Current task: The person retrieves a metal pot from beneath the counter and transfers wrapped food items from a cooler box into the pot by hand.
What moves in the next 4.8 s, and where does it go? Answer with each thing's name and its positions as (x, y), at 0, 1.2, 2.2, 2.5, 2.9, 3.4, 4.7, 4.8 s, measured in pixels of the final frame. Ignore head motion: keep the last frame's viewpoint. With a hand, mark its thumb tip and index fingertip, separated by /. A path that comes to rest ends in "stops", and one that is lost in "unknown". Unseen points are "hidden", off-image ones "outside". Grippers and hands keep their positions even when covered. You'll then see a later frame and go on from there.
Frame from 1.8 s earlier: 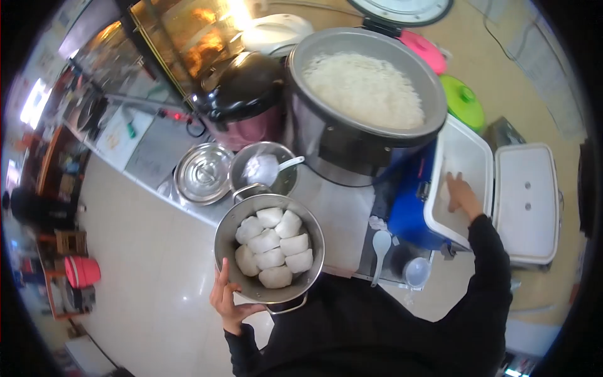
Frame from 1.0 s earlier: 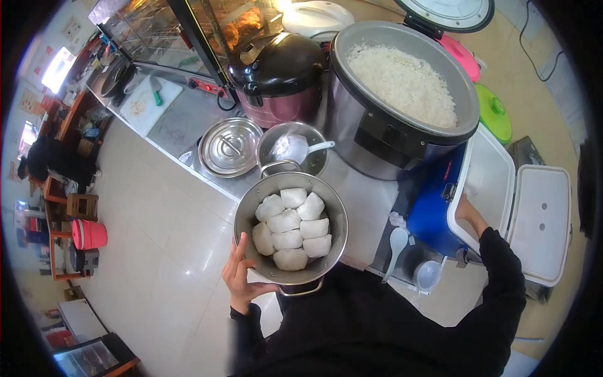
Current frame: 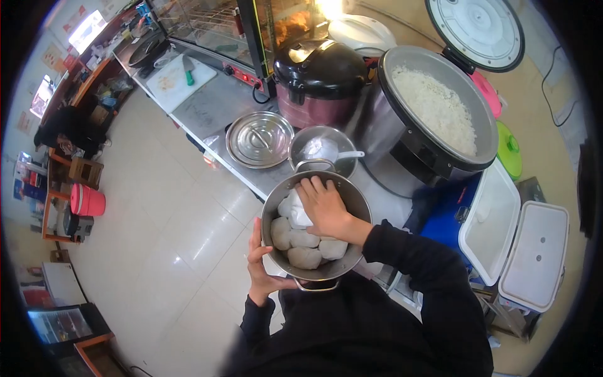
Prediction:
pair of white wrapped rice portions: hidden hidden (468, 215) (467, 218) (480, 220) (508, 224) (315, 236) (314, 231)
left hand: (308, 282)/(271, 245) (317, 234)/(319, 229) (317, 236)/(316, 229) (318, 237)/(315, 230) (319, 234)/(317, 229) (308, 223)/(311, 201) (315, 265)/(312, 265) (317, 264)/(314, 264)
right hand: (312, 227)/(299, 189) (486, 227)/(483, 226) (463, 228)/(478, 205) (462, 233)/(480, 206) (455, 239)/(471, 213) (493, 250)/(512, 208) (336, 244)/(325, 212) (398, 231)/(394, 208)

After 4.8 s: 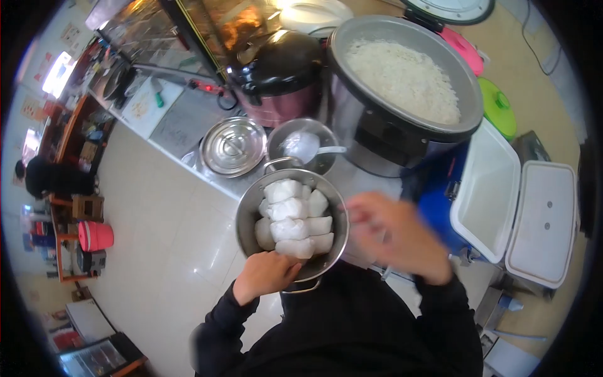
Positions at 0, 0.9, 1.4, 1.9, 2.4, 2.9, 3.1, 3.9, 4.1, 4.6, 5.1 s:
white wrapped rice portion: hidden hidden (471, 208) (429, 227) (314, 259) (294, 265) (292, 267) (294, 269) (287, 267) (293, 266) (298, 264)
left hand: (298, 267)/(297, 266) (300, 263)/(293, 267) (300, 264)/(295, 265) (303, 254)/(295, 269) (292, 235)/(297, 261) (297, 238)/(292, 256) (299, 246)/(291, 256) (290, 255)/(290, 250) (272, 254)/(270, 248) (278, 244)/(277, 238) (301, 235)/(300, 225)
right hand: (367, 229)/(355, 206) (441, 222)/(436, 209) (473, 204)/(462, 192) (444, 230)/(439, 189) (313, 277)/(309, 247) (287, 280)/(305, 253) (290, 278)/(306, 255) (292, 271)/(304, 260) (291, 269)/(292, 258) (283, 267)/(281, 262) (489, 169)/(487, 169)

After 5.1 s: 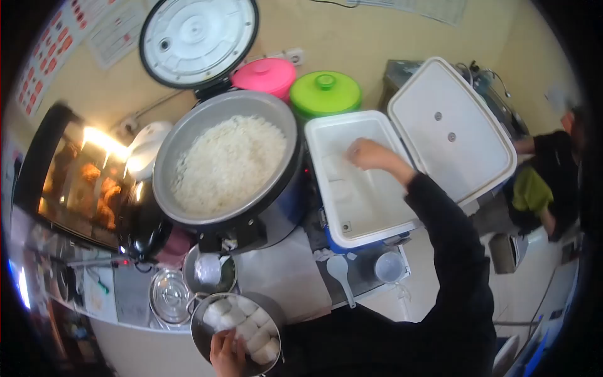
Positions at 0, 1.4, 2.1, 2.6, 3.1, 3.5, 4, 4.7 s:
white wrapped rice portion: hidden (326, 242) (246, 320) (232, 347) (230, 328) (246, 307) (234, 308) (243, 309)
white wrapped rice portion: hidden (312, 283) (261, 343) (241, 304) (245, 296) (252, 337) (248, 329) hidden
left hand: (239, 340)/(234, 334) (225, 344)/(229, 327) (237, 344)/(231, 296) (230, 356)/(210, 322) (238, 335)/(217, 318) (248, 321)/(236, 302) (230, 323)/(222, 304) (269, 336)/(255, 321)
right hand: (349, 159)/(351, 157) (310, 288)/(335, 233) (256, 350)/(238, 330) (250, 299)/(237, 274) (250, 304)/(242, 280) (262, 347)/(242, 327) (257, 331)/(239, 325) (352, 204)/(345, 178)

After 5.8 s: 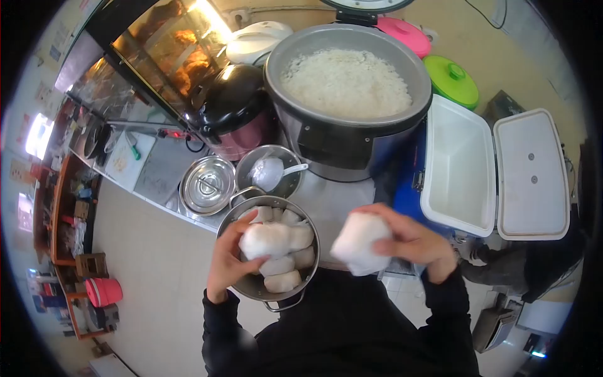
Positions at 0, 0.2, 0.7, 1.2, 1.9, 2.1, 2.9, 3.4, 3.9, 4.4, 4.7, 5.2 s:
white wrapped rice portion: (267, 240) (213, 240) (203, 255) (212, 252) (252, 258) (257, 258) (250, 236) (152, 184) (181, 156) (170, 162) (164, 178) (164, 178)
white wrapped rice portion: (298, 237) hidden hidden hidden hidden hidden hidden hidden hidden (181, 158) stops
white wrapped rice portion: (362, 243) (312, 255) (308, 247) (343, 253) (326, 255) (331, 252) (275, 260) (298, 235) (298, 235) (298, 235) (298, 235) (285, 222)
left hand: (267, 257)/(257, 228) (209, 254)/(203, 228) (195, 271)/(192, 242) (215, 267)/(199, 240) (265, 270)/(238, 246) (270, 269)/(243, 246) (269, 293)/(232, 237) (151, 181)/(147, 175) (180, 163)/(182, 147) (165, 163)/(165, 155) (159, 166)/(154, 161) (256, 250)/(272, 232)
right hand: (374, 252)/(358, 212) (311, 274)/(298, 235) (310, 266)/(295, 256) (347, 265)/(346, 269) (330, 276)/(348, 268) (333, 273)/(354, 261) (271, 280)/(276, 239) (302, 244)/(329, 220) (303, 267)/(331, 258) (303, 271)/(330, 259) (298, 269)/(321, 252) (294, 242)/(291, 232)

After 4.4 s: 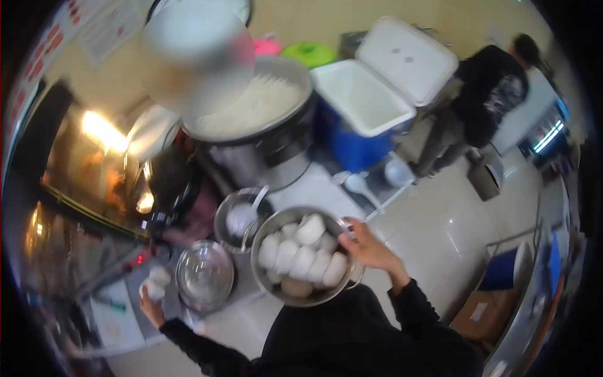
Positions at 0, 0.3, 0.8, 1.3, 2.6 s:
steel pot with two handles: (303, 256) (303, 256) (303, 256) (303, 256) (156, 361)
pair of white wrapped rice portions: (277, 254) (277, 254) (277, 254) (277, 254) (152, 370)
pair of white wrapped rice portions: (310, 264) (310, 264) (310, 264) (310, 264) (170, 359)
white wrapped rice portion: (334, 270) (334, 270) (334, 270) (334, 270) (179, 350)
white wrapped rice portion: (154, 286) (161, 304) stops
white wrapped rice portion: (310, 229) (310, 229) (292, 230) (308, 229) (139, 342)
left hand: (151, 291)/(145, 285) (150, 295)/(142, 293) (295, 269)/(294, 241) (251, 253)/(239, 242) (125, 375)/outside
right hand: (342, 237)/(346, 218) (340, 235)/(340, 211) (313, 235)/(304, 231) (336, 230)/(334, 208) (162, 338)/(150, 325)

